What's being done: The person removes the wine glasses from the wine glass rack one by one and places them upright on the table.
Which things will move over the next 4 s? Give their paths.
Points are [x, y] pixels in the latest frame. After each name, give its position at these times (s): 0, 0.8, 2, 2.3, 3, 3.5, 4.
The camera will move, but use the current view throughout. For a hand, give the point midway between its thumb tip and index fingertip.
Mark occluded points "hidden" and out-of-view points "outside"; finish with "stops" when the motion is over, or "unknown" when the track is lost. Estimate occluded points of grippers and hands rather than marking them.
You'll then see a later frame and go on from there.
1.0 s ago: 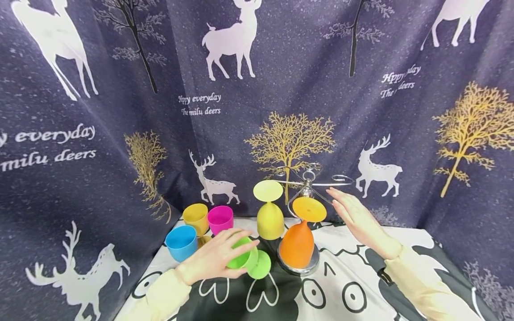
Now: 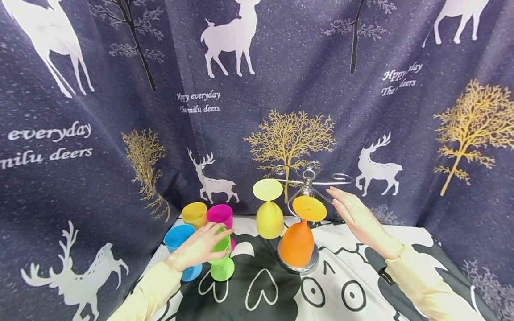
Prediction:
left hand: [231, 243] [229, 243] [232, 235] [234, 220] [268, 202] [302, 207] [321, 210]

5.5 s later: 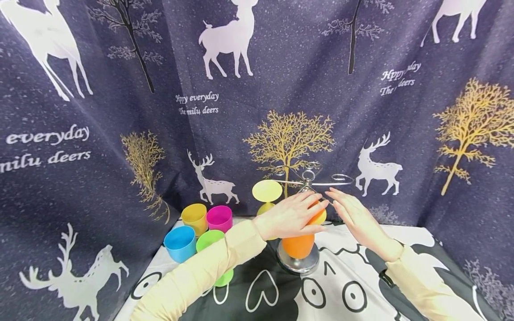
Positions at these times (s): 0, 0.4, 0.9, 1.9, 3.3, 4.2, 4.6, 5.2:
orange plastic wine glass: [302, 235] [301, 236] [301, 236] [301, 235] [292, 224] [299, 222] [305, 221] [316, 227]
left hand: [325, 217] [325, 218] [325, 218] [324, 213] [316, 199] [322, 195] [329, 196] [340, 201]

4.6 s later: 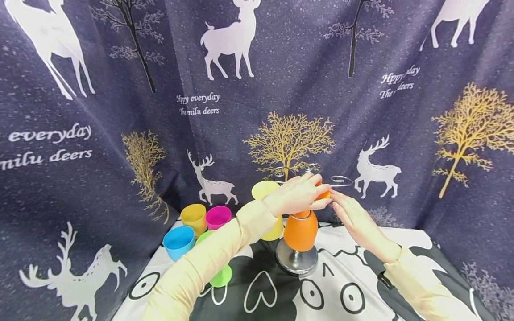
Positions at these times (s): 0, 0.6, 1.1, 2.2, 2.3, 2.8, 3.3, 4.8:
orange plastic wine glass: [304, 222] [315, 228] [316, 232] [301, 245] [300, 245] [298, 251] [293, 260] [298, 265]
left hand: [328, 197] [339, 202] [335, 205] [302, 213] [298, 213] [284, 216] [273, 224] [262, 236]

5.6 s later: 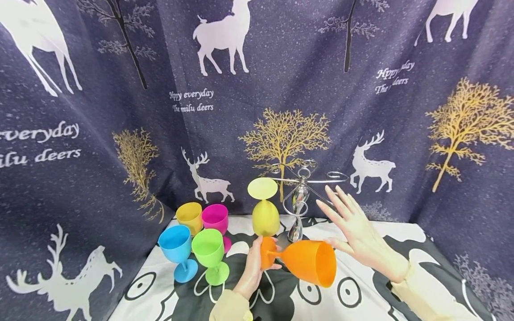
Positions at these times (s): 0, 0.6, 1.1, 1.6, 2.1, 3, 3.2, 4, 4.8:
orange plastic wine glass: [302, 259] [300, 254] [300, 256] [300, 258] [301, 259] [309, 257] [311, 258] [331, 255] [346, 249]
left hand: [269, 239] [272, 242] [276, 246] [279, 249] [281, 252] [281, 249] [279, 244] [291, 235] [308, 212]
right hand: [321, 221] [307, 258] [299, 267] [296, 265] [297, 261] [306, 255] [309, 254] [325, 252] [341, 242]

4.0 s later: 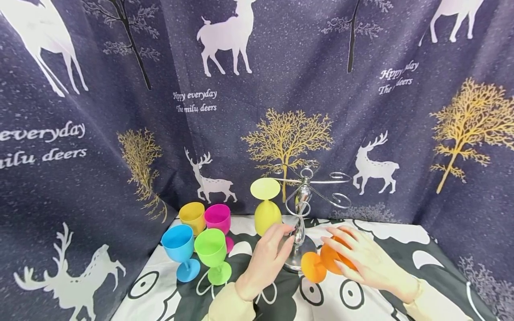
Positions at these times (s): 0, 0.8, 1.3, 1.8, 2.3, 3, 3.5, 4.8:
orange plastic wine glass: [333, 256] [349, 250] [362, 242] [367, 235] stops
left hand: [294, 235] [310, 212] [315, 206] stops
right hand: [328, 252] [344, 242] [354, 231] [358, 223] [357, 217] [355, 216] [353, 213] [355, 203]

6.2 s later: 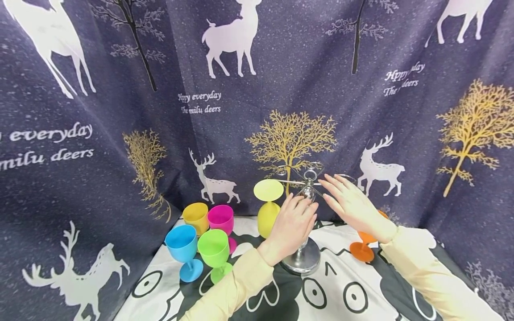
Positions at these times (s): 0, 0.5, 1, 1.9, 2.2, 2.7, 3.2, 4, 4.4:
light yellow plastic wine glass: [269, 212] [269, 212] [269, 212] [271, 214] [273, 213] [271, 213] [272, 209] [269, 203] [275, 202]
left hand: [316, 211] [313, 204] [293, 186] [282, 189] [283, 189] [282, 186] [282, 180] [280, 174] [288, 172]

